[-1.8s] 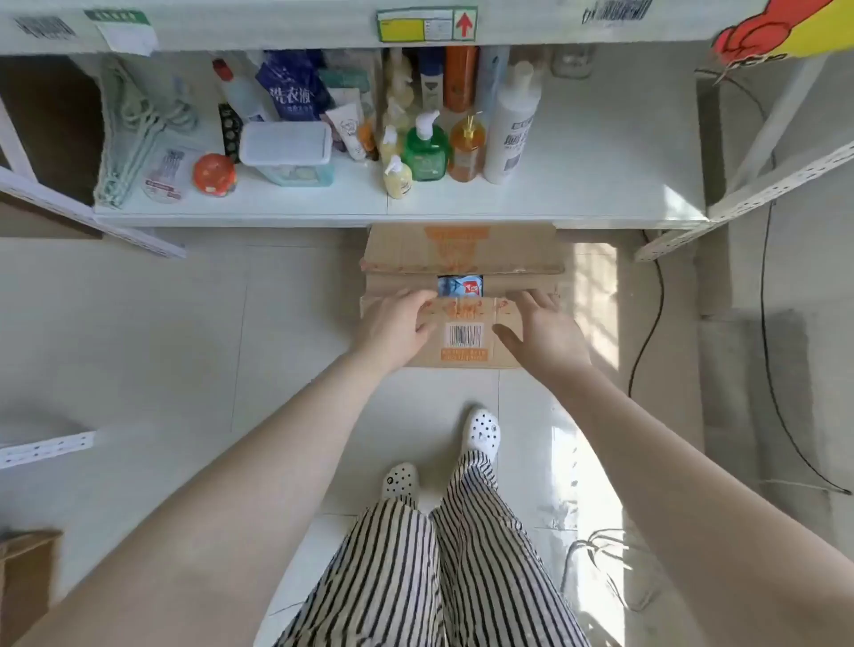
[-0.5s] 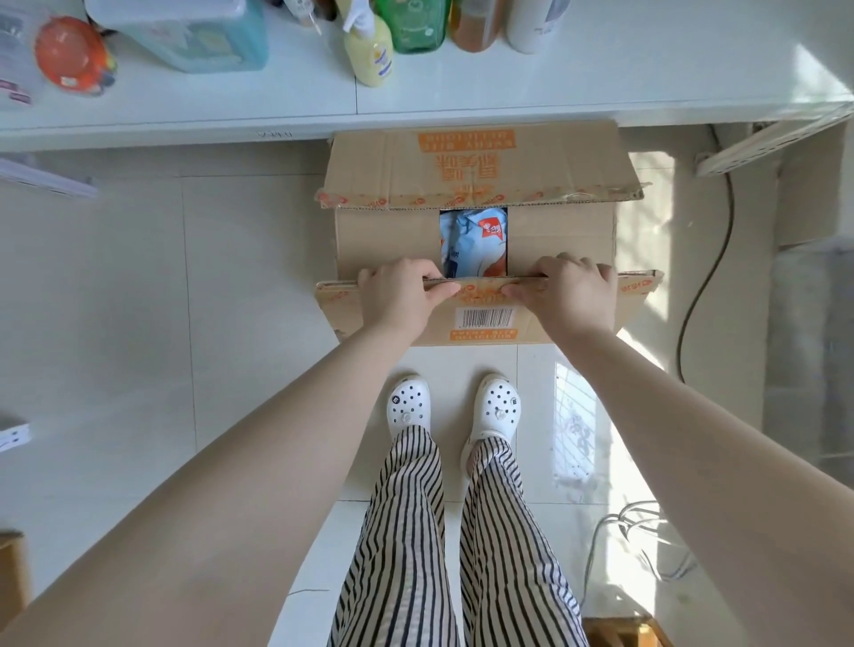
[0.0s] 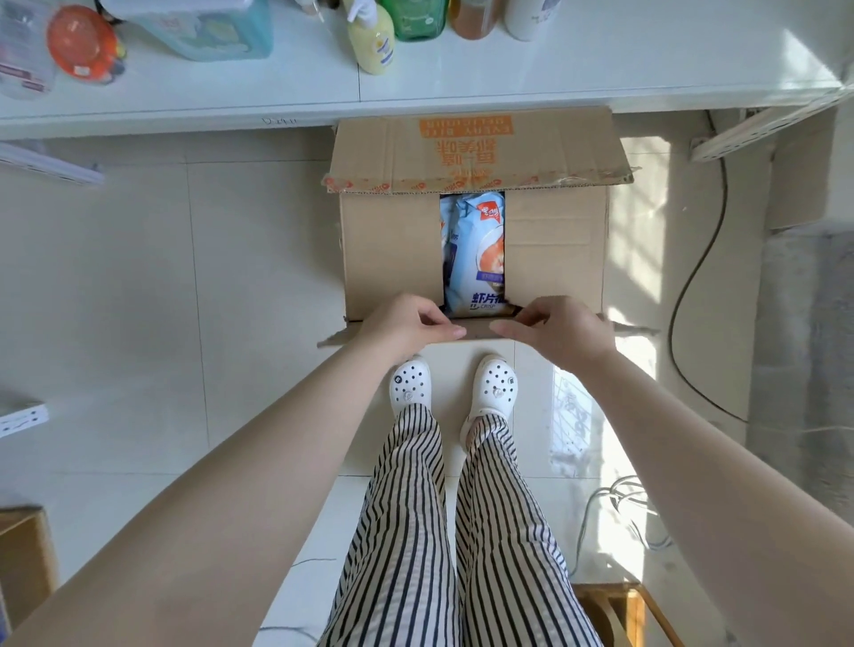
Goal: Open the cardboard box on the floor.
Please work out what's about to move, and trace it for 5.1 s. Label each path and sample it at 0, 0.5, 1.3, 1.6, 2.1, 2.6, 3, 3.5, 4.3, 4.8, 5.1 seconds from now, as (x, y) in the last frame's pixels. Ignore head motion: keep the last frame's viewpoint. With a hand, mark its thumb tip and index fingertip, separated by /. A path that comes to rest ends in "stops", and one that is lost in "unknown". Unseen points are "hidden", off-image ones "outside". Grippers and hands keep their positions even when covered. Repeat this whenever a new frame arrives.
brown cardboard box: (475, 240) (473, 248) (475, 238) (477, 237) (486, 267) (495, 292) (495, 272) (493, 278) (492, 284) stops
left hand: (467, 333)/(452, 330) (447, 368)/(379, 319) (442, 186)/(435, 198) (441, 175)/(442, 184) (453, 197)/(458, 209) (443, 223)/(452, 232) (457, 140)/(461, 154) (454, 109)/(386, 86) (453, 265)/(385, 237) (466, 254)/(386, 224) (439, 249)/(397, 215)
right hand: (491, 324)/(518, 325) (471, 369)/(532, 322) (512, 170)/(508, 190) (510, 153)/(518, 174) (534, 212)/(538, 219) (539, 225)/(536, 235) (559, 137)/(546, 161) (522, 97)/(571, 116) (496, 153)/(532, 112) (496, 180)/(517, 135) (498, 182)/(516, 142)

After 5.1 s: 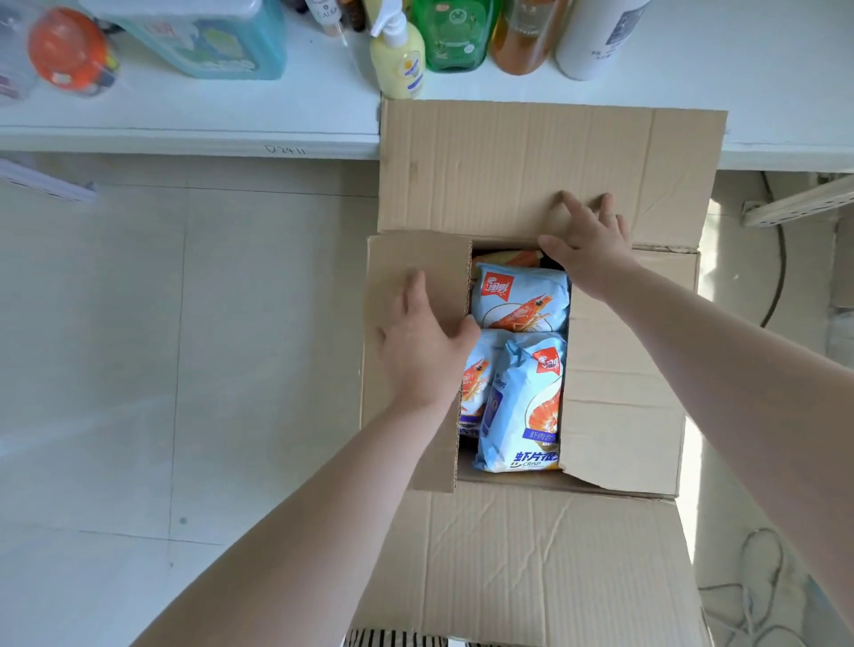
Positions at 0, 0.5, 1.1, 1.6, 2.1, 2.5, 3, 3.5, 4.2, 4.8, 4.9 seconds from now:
brown cardboard box: (526, 363) (517, 369) (509, 358) (518, 362) (522, 363) (521, 408) (523, 413) (515, 349) (509, 325) (558, 341) (553, 343)
left hand: (465, 315)/(416, 268) (364, 310)/(367, 294) (307, 342)/(241, 315) (353, 303)/(306, 270) (403, 183)/(388, 208) (394, 238)/(386, 254) (438, 270)/(372, 233) (441, 209)/(377, 181) (538, 313)/(485, 273) (694, 361)/(652, 311) (722, 374)/(661, 329)
right hand: (541, 236)/(565, 191) (374, 272)/(389, 238) (307, 299)/(344, 235) (405, 257)/(434, 192) (647, 220)/(700, 182) (653, 258)/(683, 232) (614, 274)/(686, 256) (618, 215)/(698, 210) (548, 298)/(650, 278) (847, 310)/outside outside

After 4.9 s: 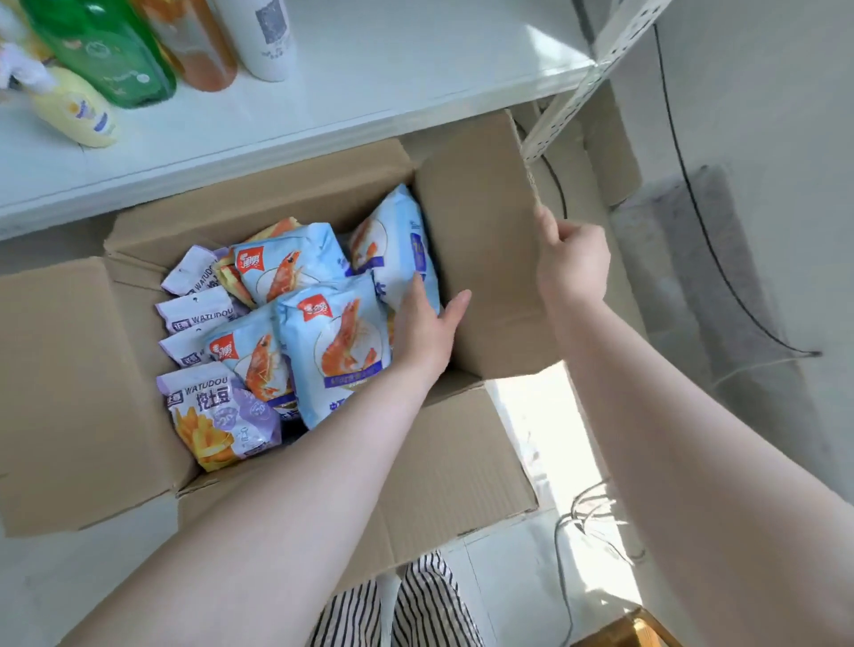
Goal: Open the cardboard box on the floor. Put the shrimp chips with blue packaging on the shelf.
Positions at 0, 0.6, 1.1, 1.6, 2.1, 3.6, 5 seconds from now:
brown cardboard box: (307, 320) (286, 320) (295, 331) (387, 320) stops
blue shrimp chips bag: (338, 347) (338, 347) (338, 347) (335, 349) (315, 350) (159, 374) hidden
blue shrimp chips bag: (251, 360) (251, 360) (251, 360) (251, 360) (251, 360) (275, 366) hidden
left hand: (465, 290)/(420, 272) (476, 298)/(460, 305) (448, 310)/(441, 286) (330, 380)/(295, 369) (303, 364)/(279, 350) (151, 366)/(140, 366) unknown
right hand: (546, 206)/(566, 248) (498, 300)/(549, 280) (468, 335)/(477, 313) (378, 350)/(400, 334) (303, 362)/(317, 349) (268, 382)/(328, 345) unknown

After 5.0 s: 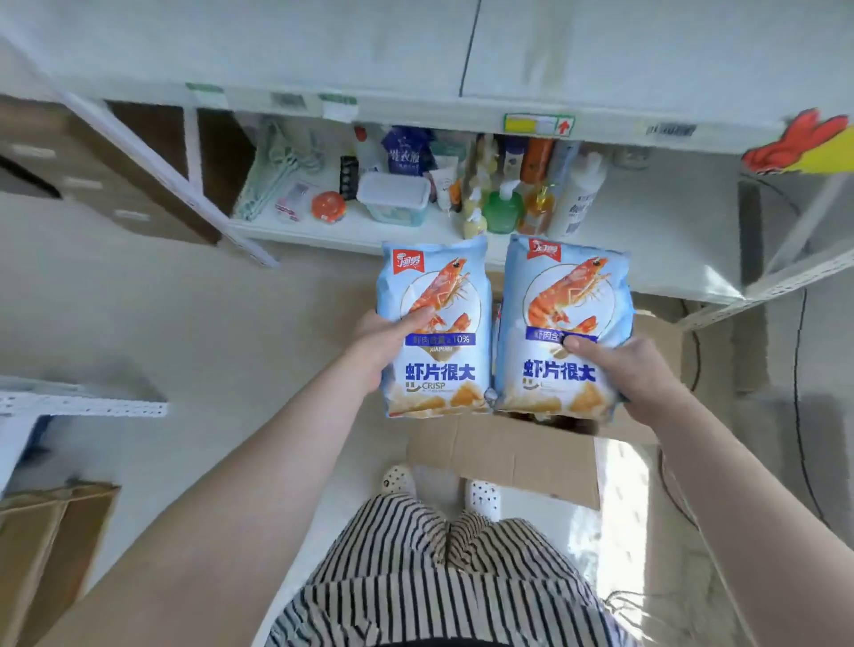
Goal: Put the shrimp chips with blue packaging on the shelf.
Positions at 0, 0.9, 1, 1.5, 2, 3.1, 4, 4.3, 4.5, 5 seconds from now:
blue shrimp chips bag: (435, 327) outside outside outside outside outside outside outside outside outside
blue shrimp chips bag: (562, 328) (73, 185) (49, 158) (104, 24) outside outside outside outside outside outside
left hand: (436, 316)/(425, 318) outside outside outside/(3, 5) outside outside outside outside outside outside
right hand: (563, 347)/(570, 342) (58, 206)/(154, 193) (41, 179)/(128, 169) (109, 42)/(153, 41) outside (148, 18)/outside outside outside outside outside

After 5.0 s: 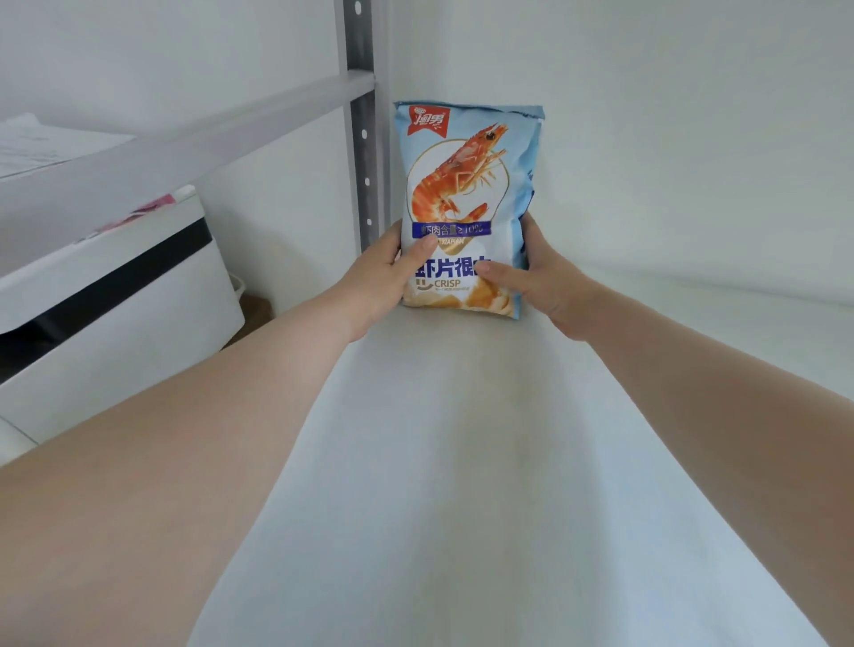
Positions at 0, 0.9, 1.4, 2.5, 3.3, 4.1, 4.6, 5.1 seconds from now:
blue shrimp chips bag: (486, 157) (470, 112) (465, 103) (489, 84) hidden hidden hidden hidden
left hand: (436, 242)/(439, 229) (433, 214)/(434, 201) (434, 178)/(435, 164) (441, 349)/(425, 286) unknown
right hand: (473, 270)/(496, 208) (475, 201)/(486, 190) (489, 140)/(497, 168) (527, 349)/(554, 315) unknown

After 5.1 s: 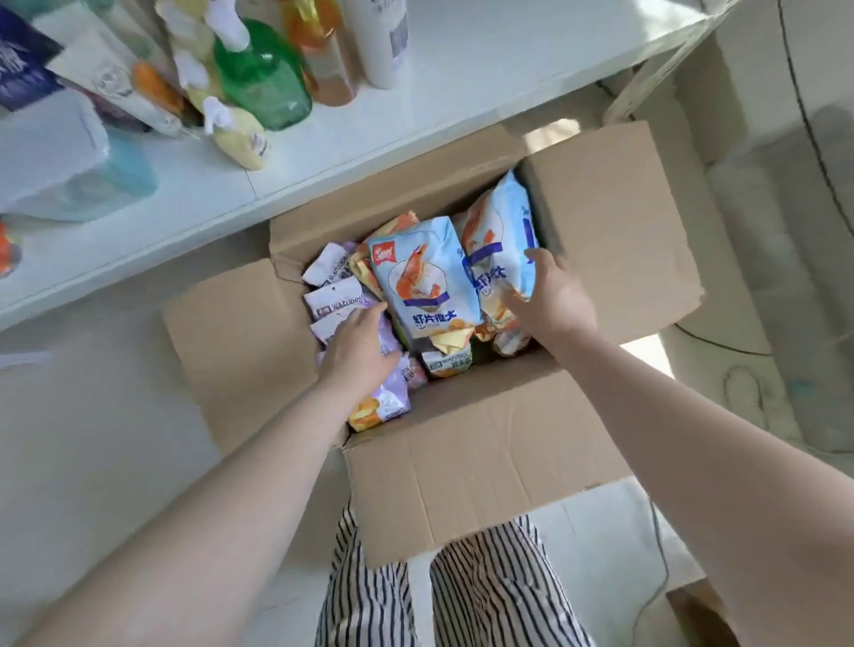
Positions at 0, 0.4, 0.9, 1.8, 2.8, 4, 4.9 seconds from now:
blue shrimp chips bag: (423, 276) (423, 276) (424, 288) outside hidden hidden hidden
left hand: (395, 352)/(379, 304) (427, 281)/(395, 280) (432, 283)/(408, 269) unknown
right hand: (505, 290)/(530, 254) (479, 258)/(533, 250) (489, 261)/(518, 251) unknown

